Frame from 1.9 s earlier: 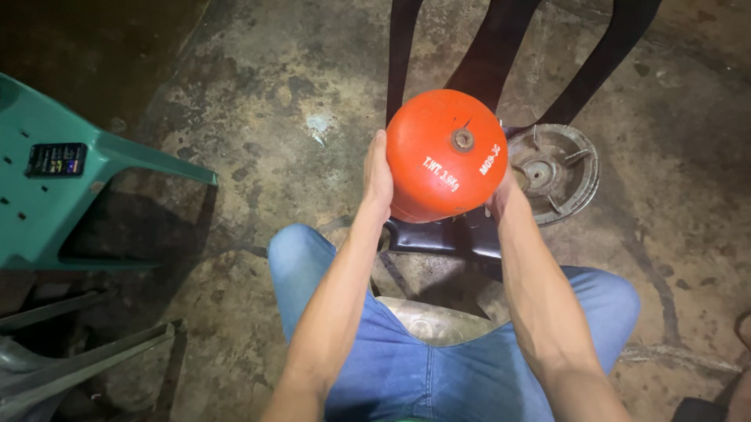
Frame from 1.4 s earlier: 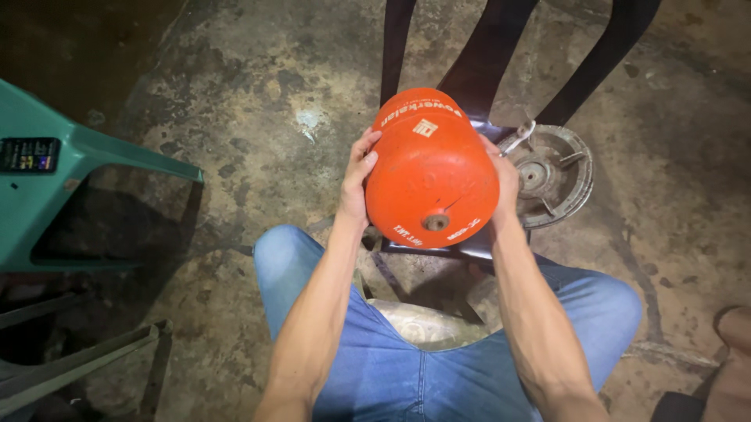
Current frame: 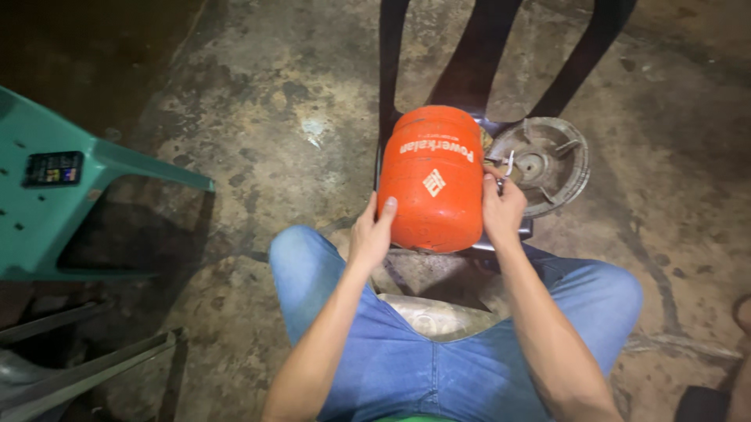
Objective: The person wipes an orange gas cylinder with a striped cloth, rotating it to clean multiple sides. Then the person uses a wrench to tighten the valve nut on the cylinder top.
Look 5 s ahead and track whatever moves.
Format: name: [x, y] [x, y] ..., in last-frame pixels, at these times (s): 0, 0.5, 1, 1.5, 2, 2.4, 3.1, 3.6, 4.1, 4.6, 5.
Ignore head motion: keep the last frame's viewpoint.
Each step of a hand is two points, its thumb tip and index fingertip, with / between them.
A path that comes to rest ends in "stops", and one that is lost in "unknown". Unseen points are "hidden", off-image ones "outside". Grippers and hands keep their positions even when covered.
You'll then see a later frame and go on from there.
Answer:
orange gas cylinder: [432, 179] [443, 176] stops
white and dark toothbrush: [503, 178] [509, 156] [504, 153] [505, 152] [506, 152] [506, 152] [504, 152] [501, 153] [499, 153] [486, 173] [483, 172]
left hand: [392, 201]/[373, 193] [414, 201]/[386, 185] [408, 198]/[389, 178] [385, 188]/[382, 198] [386, 191]/[388, 198] [385, 191]/[387, 196] [383, 158]/[386, 169] [415, 153]/[405, 144] [432, 149]/[424, 141] [471, 209]/[416, 147] [464, 205]/[412, 145]
right hand: [490, 177]/[487, 170] [498, 157]/[496, 154] [496, 156]/[493, 150] [498, 156]/[495, 150] [497, 155]/[494, 149] [498, 156]/[494, 151] [495, 156]/[494, 151] [493, 157]/[492, 152] [491, 158]/[491, 154] [490, 179]/[490, 183] [484, 177]/[490, 185]

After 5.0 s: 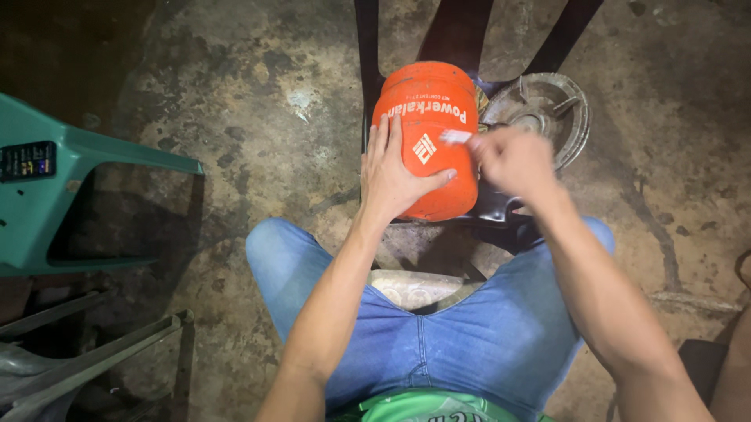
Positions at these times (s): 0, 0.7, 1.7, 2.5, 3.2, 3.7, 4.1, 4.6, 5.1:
white and dark toothbrush: [469, 140] [450, 144] [460, 176] [473, 134] [457, 111] [446, 90] [452, 68] [481, 69] [436, 61]
left hand: [450, 178]/[391, 113] [449, 179]/[390, 115] [412, 141]/[392, 112] [401, 142]/[392, 116] [425, 151]/[381, 120] [432, 155]/[383, 121] [453, 160]/[451, 110] [461, 164]/[449, 111] [457, 164]/[445, 112]
right hand: [471, 146]/[478, 153] [457, 144]/[468, 147] [476, 176]/[478, 173] [475, 141]/[485, 144] [459, 118]/[472, 123] [452, 91]/[466, 87] [460, 67]/[473, 64] [490, 67]/[508, 62] [441, 61]/[459, 61]

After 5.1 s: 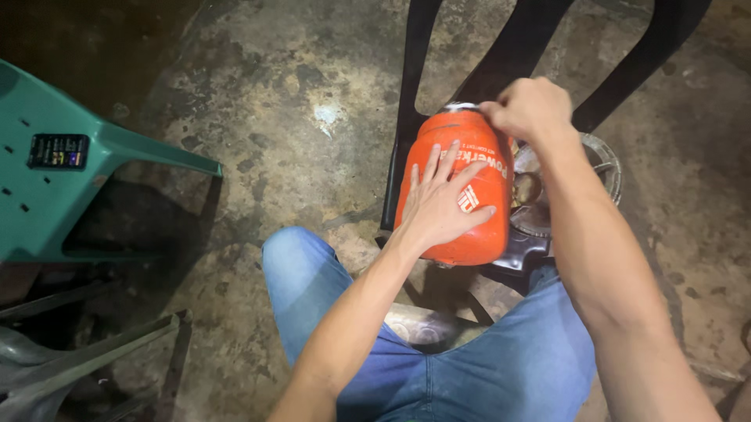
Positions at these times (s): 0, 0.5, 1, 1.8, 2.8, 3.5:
white and dark toothbrush: [476, 107] [524, 141] [518, 160] [494, 134] [479, 131] [495, 137]
left hand: [489, 215]/[482, 160] [486, 215]/[477, 158] [444, 200]/[411, 144] [462, 178]/[437, 140] [493, 218]/[460, 152] [489, 217]/[458, 151]
right hand: [482, 108]/[499, 109] [532, 148]/[536, 157] [521, 168]/[506, 175] [502, 140]/[505, 151] [493, 134]/[501, 131] [504, 141]/[511, 136]

